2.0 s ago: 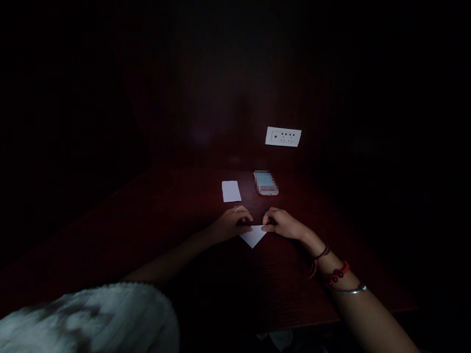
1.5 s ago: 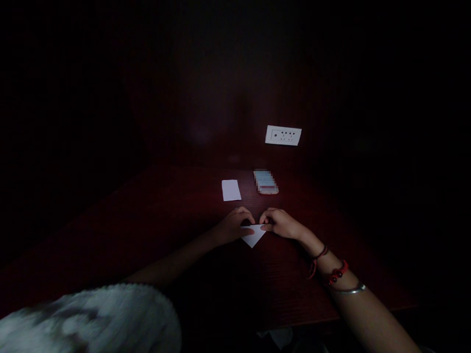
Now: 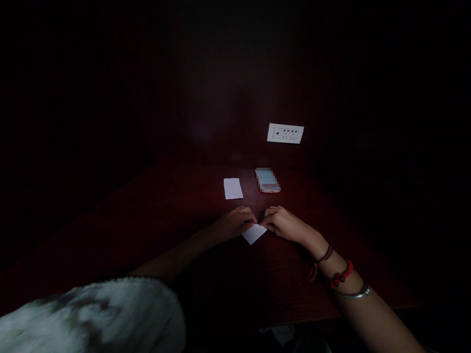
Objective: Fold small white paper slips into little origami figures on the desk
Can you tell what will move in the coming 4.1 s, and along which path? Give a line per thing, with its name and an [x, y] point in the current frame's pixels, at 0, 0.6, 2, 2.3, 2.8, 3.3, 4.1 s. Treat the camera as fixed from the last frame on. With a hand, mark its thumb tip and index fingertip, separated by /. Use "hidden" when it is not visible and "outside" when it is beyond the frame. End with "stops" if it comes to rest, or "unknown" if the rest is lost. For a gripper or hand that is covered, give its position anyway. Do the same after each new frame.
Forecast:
left hand: [255, 224]/[258, 226] [252, 226]/[256, 229] [254, 225]/[256, 227] [253, 219]/[254, 221] stops
right hand: [266, 226]/[260, 228] [270, 229]/[264, 233] [266, 228]/[267, 228] [264, 220]/[263, 222] [267, 219]/[267, 221] [268, 217]/[265, 217] [272, 217]/[272, 219]

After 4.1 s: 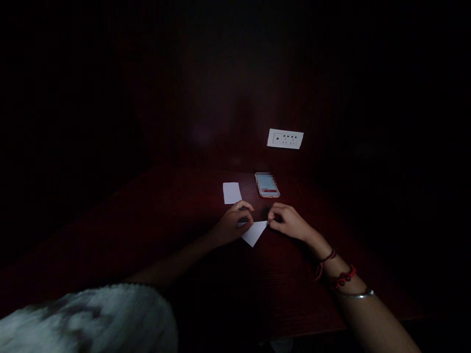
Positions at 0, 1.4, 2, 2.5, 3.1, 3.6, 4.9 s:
left hand: [252, 222]/[254, 225] [254, 232]/[259, 229] [254, 233]/[261, 229] [255, 235]/[265, 232] [254, 233]/[262, 229] stops
right hand: [272, 222]/[272, 224] [267, 226]/[263, 224] [273, 224]/[266, 225] [265, 220]/[263, 221] stops

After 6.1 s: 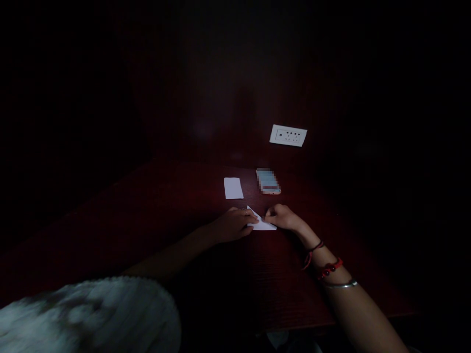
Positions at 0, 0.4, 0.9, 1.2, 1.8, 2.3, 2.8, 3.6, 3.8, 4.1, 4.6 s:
thin white paper strip: hidden hidden [266, 217] [265, 217] [267, 219] [267, 219] [268, 218] [270, 217] [272, 218] stops
right hand: [266, 219]/[267, 223] [267, 218]/[268, 222] [269, 220]/[269, 223] [269, 222]/[271, 225] [272, 223]/[272, 225] [273, 225]/[273, 227] [274, 224]/[274, 228] [277, 225]/[278, 228] [275, 224]/[277, 227] [279, 220]/[280, 222] [280, 220]/[280, 221]

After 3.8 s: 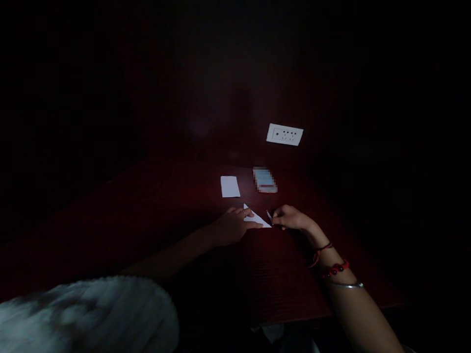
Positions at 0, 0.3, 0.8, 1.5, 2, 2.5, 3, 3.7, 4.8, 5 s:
thin white paper strip: [269, 216] [272, 211] [270, 212] [272, 217] [312, 221] [339, 228] stops
left hand: [246, 228]/[262, 227] [246, 226]/[262, 218] [250, 225]/[258, 216] [258, 221]/[266, 213] [301, 221]/[304, 216] [311, 226]/[316, 223] [256, 208]/[262, 205] [241, 214]/[247, 207] [243, 214]/[253, 205] [244, 220]/[253, 214]
right hand: [272, 222]/[274, 225] [276, 218]/[277, 220] [277, 218]/[277, 220] [282, 221]/[280, 223] [319, 230]/[319, 234] [343, 231]/[344, 235] [278, 220]/[274, 211] [259, 213]/[257, 217] [264, 210]/[262, 201] [263, 215]/[260, 210]

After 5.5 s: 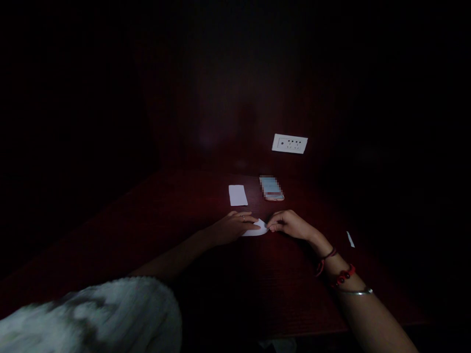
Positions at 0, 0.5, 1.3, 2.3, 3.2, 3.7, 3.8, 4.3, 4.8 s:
left hand: [245, 229]/[262, 229] [253, 236]/[265, 235] [251, 235]/[267, 236] [250, 234]/[267, 234] [256, 237]/[269, 237] [252, 237]/[269, 237] [250, 236]/[268, 237] [246, 235]/[267, 237] [246, 233]/[267, 236]
right hand: [273, 227]/[268, 230] [266, 226]/[268, 217] [267, 223]/[267, 223] [267, 221]/[266, 222] [267, 225]/[263, 224] [265, 232]/[263, 225] [266, 233]/[263, 225] [270, 228]/[266, 221] [267, 230]/[264, 213]

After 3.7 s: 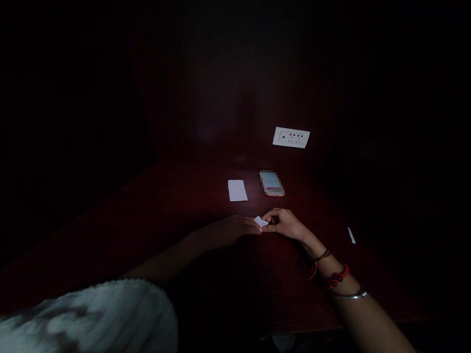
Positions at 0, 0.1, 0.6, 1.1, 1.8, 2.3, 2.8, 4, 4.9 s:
left hand: [250, 235]/[267, 235] [248, 234]/[266, 235] [244, 232]/[265, 234] stops
right hand: [264, 230]/[261, 222] [264, 230]/[262, 222] [268, 225]/[265, 218] [266, 227]/[263, 210] [263, 230]/[261, 209] [264, 229]/[262, 208] [266, 223]/[259, 218] [266, 220]/[267, 222] [264, 225]/[258, 221]

